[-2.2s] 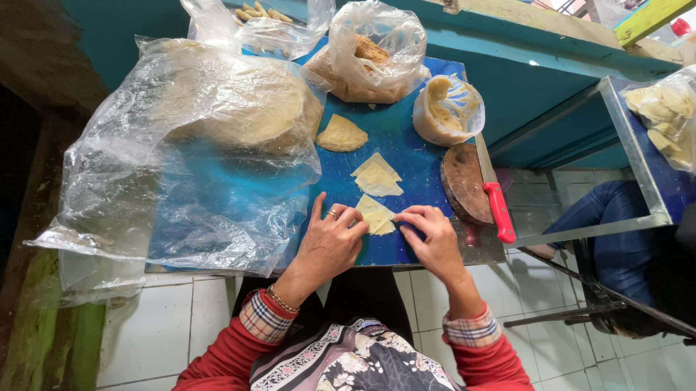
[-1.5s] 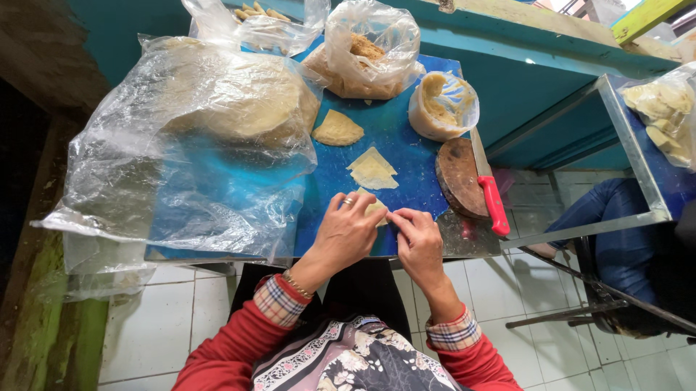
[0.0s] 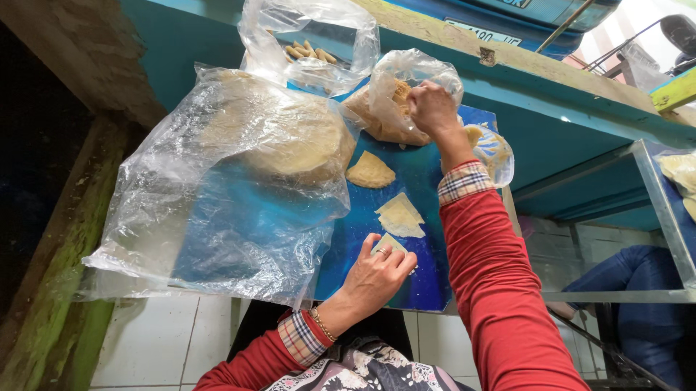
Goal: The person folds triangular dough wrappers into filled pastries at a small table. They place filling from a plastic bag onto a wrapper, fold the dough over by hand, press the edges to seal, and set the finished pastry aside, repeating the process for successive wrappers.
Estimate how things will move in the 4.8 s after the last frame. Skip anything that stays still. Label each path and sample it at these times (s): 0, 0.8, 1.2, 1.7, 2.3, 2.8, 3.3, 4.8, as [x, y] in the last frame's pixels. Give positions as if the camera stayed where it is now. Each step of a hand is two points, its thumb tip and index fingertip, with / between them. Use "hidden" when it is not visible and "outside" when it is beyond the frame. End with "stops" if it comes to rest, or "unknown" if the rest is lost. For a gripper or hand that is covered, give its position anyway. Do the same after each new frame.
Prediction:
small white plastic spoon: hidden [429, 116] [416, 230] [412, 253] [408, 243] [445, 133] [416, 108] [413, 105]
left hand: [406, 264]/[406, 260] [382, 256]/[394, 250] [366, 256]/[368, 247] [373, 256]/[385, 250] [365, 250]/[372, 242] [375, 260]/[367, 253] [373, 257]/[369, 255] [384, 255]/[382, 248]
right hand: [411, 95]/[411, 99] [452, 125]/[444, 122] [441, 229]/[434, 226] [434, 255]/[426, 245] [434, 245]/[427, 238] [471, 139]/[465, 140] [427, 119]/[434, 101] [394, 264]/[398, 244]

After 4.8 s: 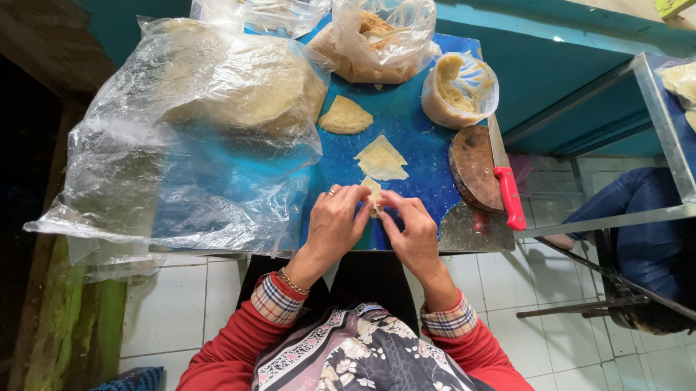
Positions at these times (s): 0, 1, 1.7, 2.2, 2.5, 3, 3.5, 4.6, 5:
triangular dough wrapper: [372, 198] [375, 199] [374, 197] [373, 199] [373, 198] [375, 199] [373, 195] [351, 65] outside
left hand: [370, 204]/[367, 197] [370, 207]/[364, 207] [371, 202]/[367, 205] [371, 214]/[368, 208] [376, 207]/[369, 206] [370, 200]/[369, 199] [368, 203]/[370, 191] [365, 182]/[365, 185] [368, 193]/[366, 194]
right hand: [382, 212]/[383, 191] [380, 205]/[384, 202] [381, 204]/[385, 198] [379, 208]/[382, 202] [382, 208]/[383, 197] [381, 197]/[382, 194] [381, 195]/[382, 190] [365, 69]/[359, 61] [337, 29]/[330, 10]

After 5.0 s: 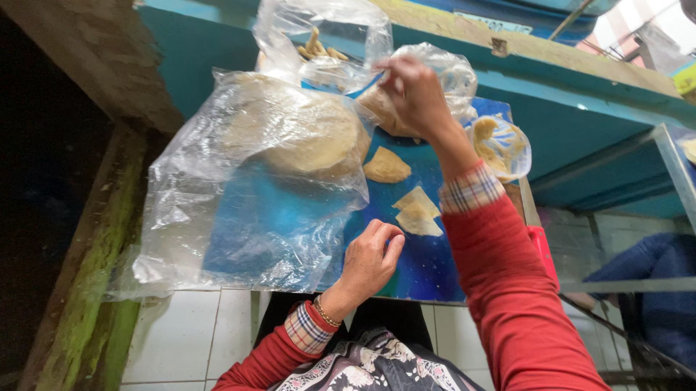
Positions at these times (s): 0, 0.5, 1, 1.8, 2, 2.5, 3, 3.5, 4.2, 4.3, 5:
small white plastic spoon: [425, 98] [425, 98] [425, 98] [425, 98] [427, 98] [432, 97] [437, 97] [434, 177] [429, 210] [430, 207] [416, 87]
left hand: [401, 238]/[398, 239] [401, 240]/[400, 222] [394, 235]/[394, 218] [402, 236]/[401, 212] [403, 236]/[401, 211] [408, 243]/[403, 216] [408, 244]/[401, 224] [395, 228]/[395, 207] [394, 230]/[410, 211] [393, 228]/[407, 211] [392, 229]/[389, 210]
right hand: [384, 87]/[379, 70] [453, 211]/[456, 202] [483, 171]/[487, 163] [438, 194]/[411, 176] [444, 169]/[424, 150] [419, 81]/[426, 79] [450, 89]/[447, 93] [452, 175]/[451, 172] [440, 205]/[442, 203] [446, 203]/[446, 202] [418, 80]/[423, 71]

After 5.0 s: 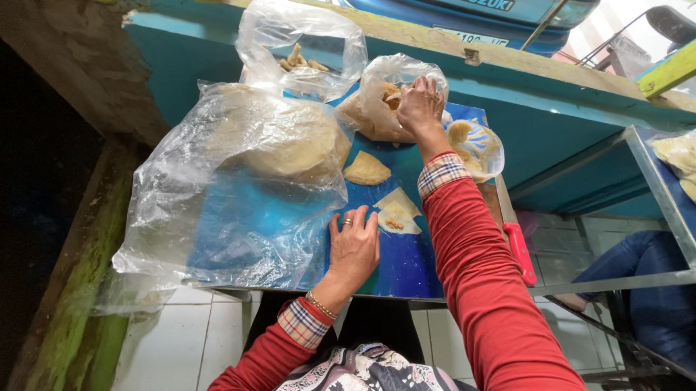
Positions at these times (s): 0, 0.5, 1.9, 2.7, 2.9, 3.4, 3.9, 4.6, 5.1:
triangular dough wrapper: [398, 219] [398, 219] [395, 221] [391, 232] [389, 234] stops
left hand: [377, 233]/[373, 214] [374, 220]/[370, 211] [386, 221]/[386, 218] [375, 219]/[382, 207] [384, 247]/[382, 242] [385, 236]/[379, 235] [386, 247]/[381, 243] [388, 247]/[385, 239] [382, 236]/[381, 239]
right hand: [397, 90]/[402, 82] [421, 226]/[429, 223] [396, 230]/[400, 215] [395, 239]/[395, 237] [391, 243]/[394, 240] [394, 239]/[394, 233] [389, 244]/[392, 239] stops

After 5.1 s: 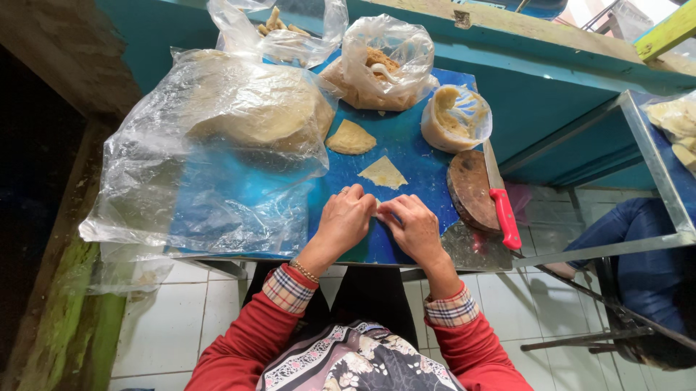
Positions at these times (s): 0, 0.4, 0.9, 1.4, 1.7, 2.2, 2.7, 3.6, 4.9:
triangular dough wrapper: [376, 209] [379, 207] [386, 180] hidden hidden hidden hidden hidden hidden
triangular dough wrapper: [384, 173] [384, 173] [384, 173] [384, 173] [384, 173] [380, 172] [381, 205] stops
left hand: [371, 208]/[369, 211] [369, 206]/[371, 207] [358, 196]/[364, 189] [366, 206]/[370, 201] [366, 209]/[371, 198] [355, 189]/[361, 186] [363, 214]/[362, 213] [365, 218]/[363, 217] [368, 224]/[365, 222]
right hand: [379, 214]/[382, 209] [384, 218]/[382, 202] [388, 186]/[387, 171] [345, 23]/[340, 13] [395, 175]/[396, 166] [389, 177]/[393, 175] [451, 146]/[454, 128] [409, 196]/[385, 183] [396, 92]/[398, 77]

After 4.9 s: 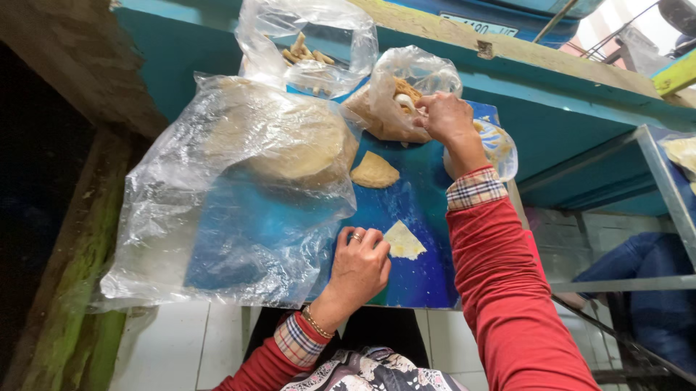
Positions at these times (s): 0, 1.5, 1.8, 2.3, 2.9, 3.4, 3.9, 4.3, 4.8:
small white plastic spoon: [407, 103] hidden [428, 105] [419, 232] [424, 234] [456, 95] [405, 105] stops
left hand: [385, 256]/[382, 254] [379, 251]/[378, 249] [380, 249]/[382, 243] [380, 246]/[392, 227] [375, 239]/[381, 231] [384, 245]/[379, 241] [384, 247]/[376, 240] [379, 238]/[374, 236] [389, 237]/[385, 233]
right hand: [416, 118]/[418, 103] [413, 90]/[413, 94] [444, 107]/[437, 112] [434, 231]/[432, 226] [443, 236]/[437, 231] [478, 100]/[472, 103] [425, 108]/[417, 81] [414, 250]/[422, 246] [408, 246]/[414, 236]

